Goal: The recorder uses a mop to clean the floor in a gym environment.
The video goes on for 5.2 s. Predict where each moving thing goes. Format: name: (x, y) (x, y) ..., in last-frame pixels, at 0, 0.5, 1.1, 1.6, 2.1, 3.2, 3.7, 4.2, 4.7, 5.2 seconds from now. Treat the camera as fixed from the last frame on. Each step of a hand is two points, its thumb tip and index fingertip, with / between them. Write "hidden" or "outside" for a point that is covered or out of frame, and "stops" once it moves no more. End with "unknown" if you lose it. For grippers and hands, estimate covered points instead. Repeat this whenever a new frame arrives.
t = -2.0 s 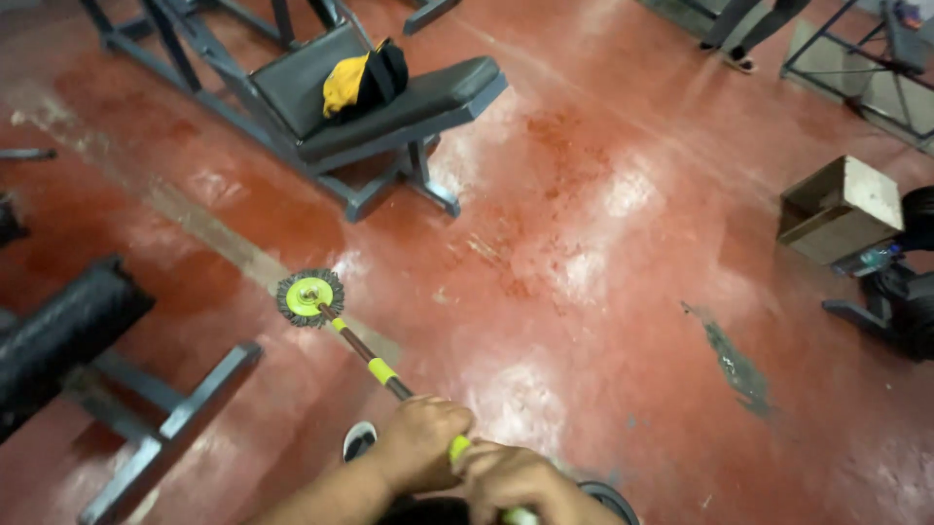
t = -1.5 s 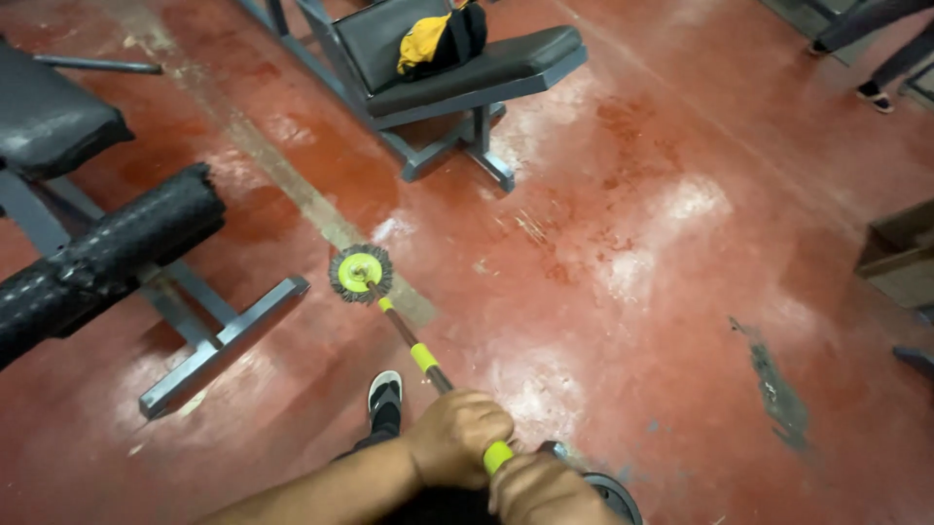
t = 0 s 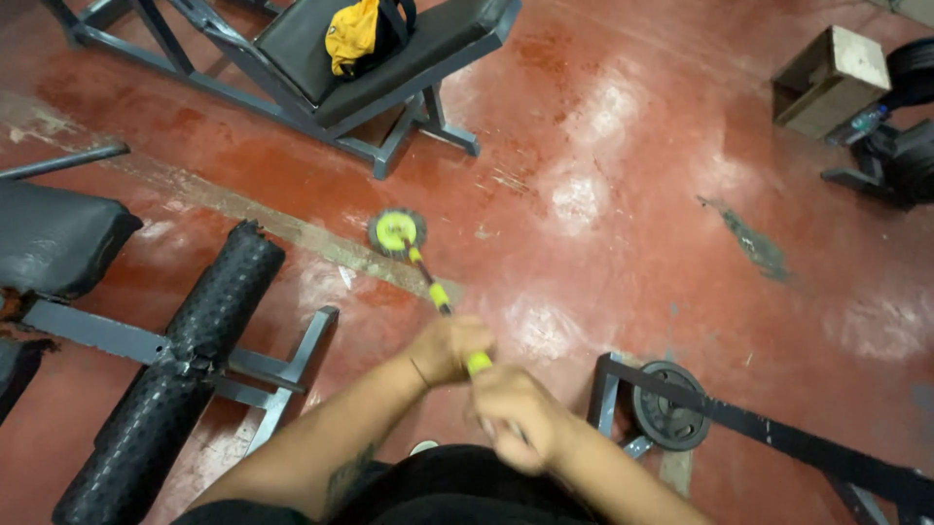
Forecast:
spin mop with lime-green round head and metal handle: (438, 295) (479, 324) (504, 292) (543, 356) (561, 312) (721, 436) (729, 466) outside outside outside
left hand: (493, 364)/(486, 359) (535, 400)/(519, 395) (530, 362)/(530, 340) (579, 465)/(562, 451) (547, 391)/(570, 364) outside/(714, 508) outside outside outside outside
right hand: (495, 431)/(489, 427) (518, 476)/(513, 476) (512, 404)/(507, 399) outside/(552, 521) (551, 426)/(550, 420) outside outside outside outside outside

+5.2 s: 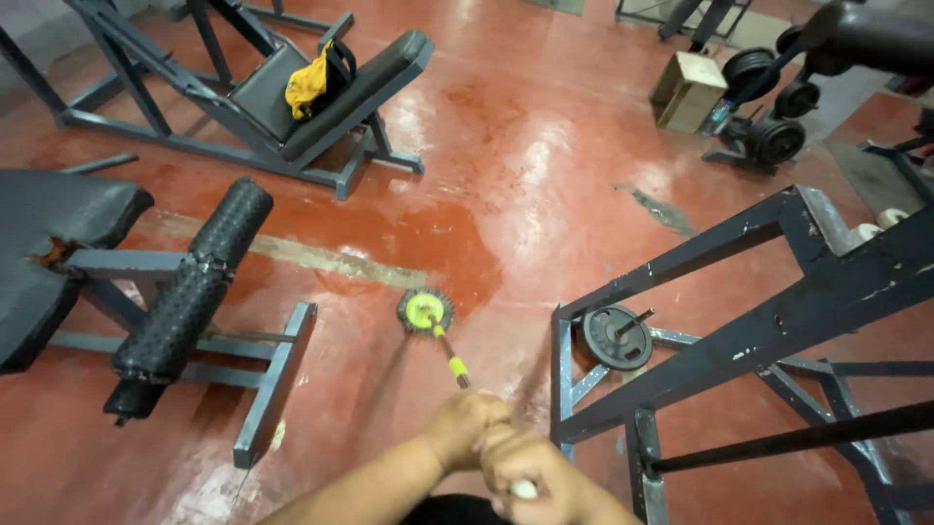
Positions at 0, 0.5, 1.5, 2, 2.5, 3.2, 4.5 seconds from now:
spin mop with lime-green round head and metal handle: (457, 366) (377, 384) (247, 404) (243, 409) (229, 373) (178, 409) (236, 445)
left hand: (509, 443)/(501, 431) (433, 463)/(421, 455) (279, 491)/(276, 480) (293, 513)/(285, 506) (279, 456)/(278, 447) outside outside
right hand: (498, 508)/(519, 497) outside/(425, 518) outside outside outside outside unknown

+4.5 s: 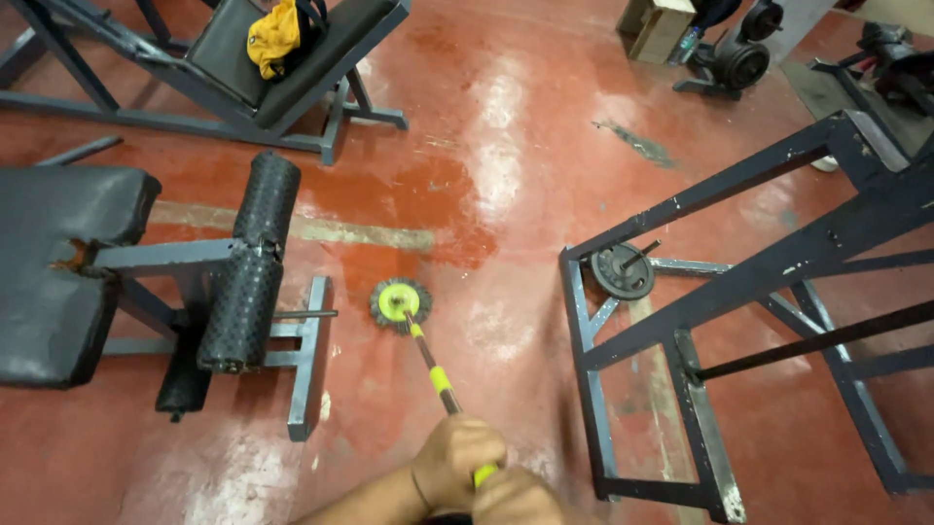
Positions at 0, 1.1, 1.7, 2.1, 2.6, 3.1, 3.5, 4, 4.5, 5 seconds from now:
spin mop with lime-green round head and metal handle: (439, 379) (544, 514) (479, 481) outside (431, 439) (465, 461) (442, 435) (530, 445) (582, 488) (561, 427)
left hand: (505, 485)/(488, 468) outside outside outside (496, 483)/(488, 477) (542, 508)/(530, 490) (505, 502)/(487, 504) (620, 502)/(602, 499) outside (604, 502)/(587, 490)

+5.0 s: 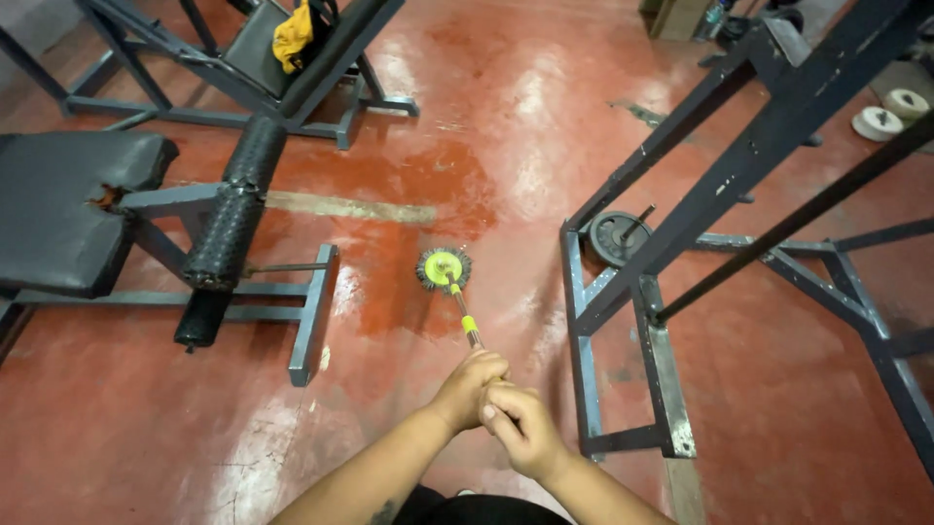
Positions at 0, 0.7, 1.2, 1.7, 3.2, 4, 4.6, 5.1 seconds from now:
spin mop with lime-green round head and metal handle: (468, 324) (478, 298) (489, 319) (504, 369) (499, 355) (500, 318) (511, 289) (519, 333)
left hand: (514, 400)/(498, 388) (515, 379)/(498, 366) (537, 402)/(523, 377) (569, 465)/(549, 445) (547, 445)/(537, 426) (535, 388)/(542, 379) (537, 354)/(540, 339) (545, 399)/(541, 394)
right hand: (489, 408)/(497, 426) (501, 390)/(503, 402) (525, 379)/(527, 408) (584, 510)/(566, 503) (539, 514)/(547, 508) (519, 422)/(527, 431) (518, 358)/(524, 367) (512, 422)/(524, 437)

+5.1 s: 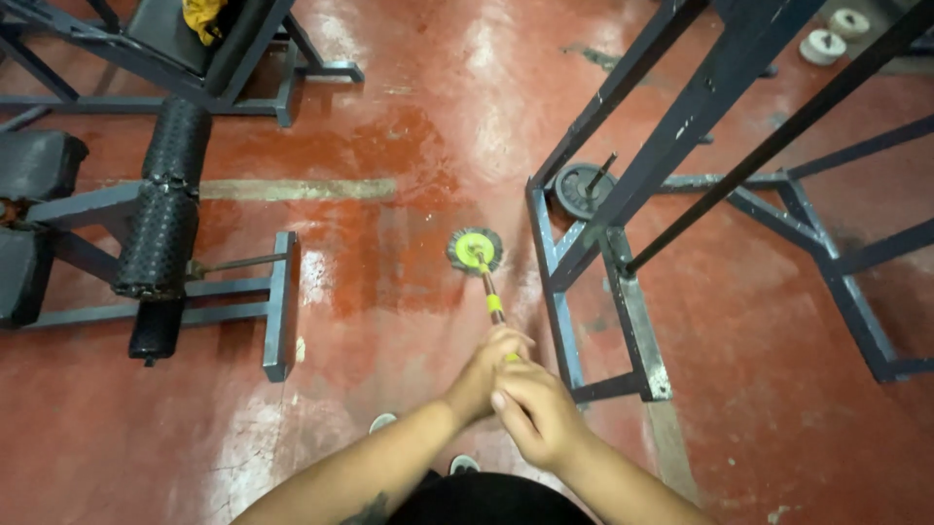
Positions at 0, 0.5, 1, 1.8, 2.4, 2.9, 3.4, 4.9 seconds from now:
spin mop with lime-green round head and metal handle: (493, 303) (509, 332) (526, 309) (538, 300) (483, 374) (352, 445) (321, 482) outside
left hand: (527, 364)/(522, 360) (540, 407)/(535, 400) (545, 381)/(549, 360) (552, 376)/(548, 367) (560, 461)/(548, 448) (463, 481)/(450, 475) (442, 477)/(418, 467) outside
right hand: (497, 394)/(510, 408) (518, 483)/(527, 467) (531, 425)/(539, 434) (542, 422)/(546, 415) outside outside outside outside

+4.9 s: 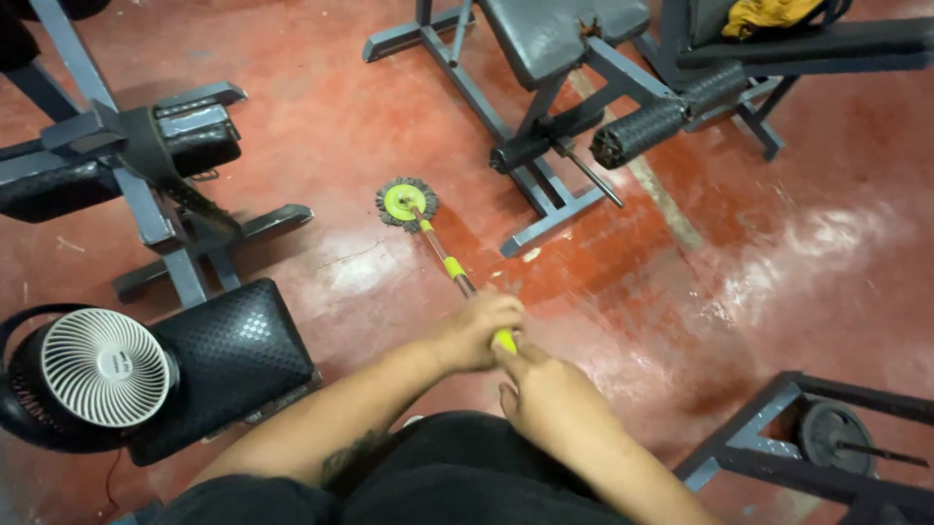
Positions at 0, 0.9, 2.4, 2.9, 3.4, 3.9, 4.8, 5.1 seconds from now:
spin mop with lime-green round head and metal handle: (452, 268) (452, 102) outside outside outside outside outside outside
left hand: (517, 342)/(516, 330) (524, 178)/(520, 161) (370, 50)/(363, 36) (343, 34)/(335, 13) (314, 55)/(310, 50) (306, 42)/(295, 32) (338, 68)/(316, 42) (323, 31)/(301, 26)
right hand: (511, 383)/(499, 342) (524, 191)/(510, 182) (375, 62)/(357, 48) (342, 30)/(328, 19) (304, 64)/(304, 62) (309, 61)/(298, 48) (310, 46)/(310, 37) (277, 19)/(275, 9)

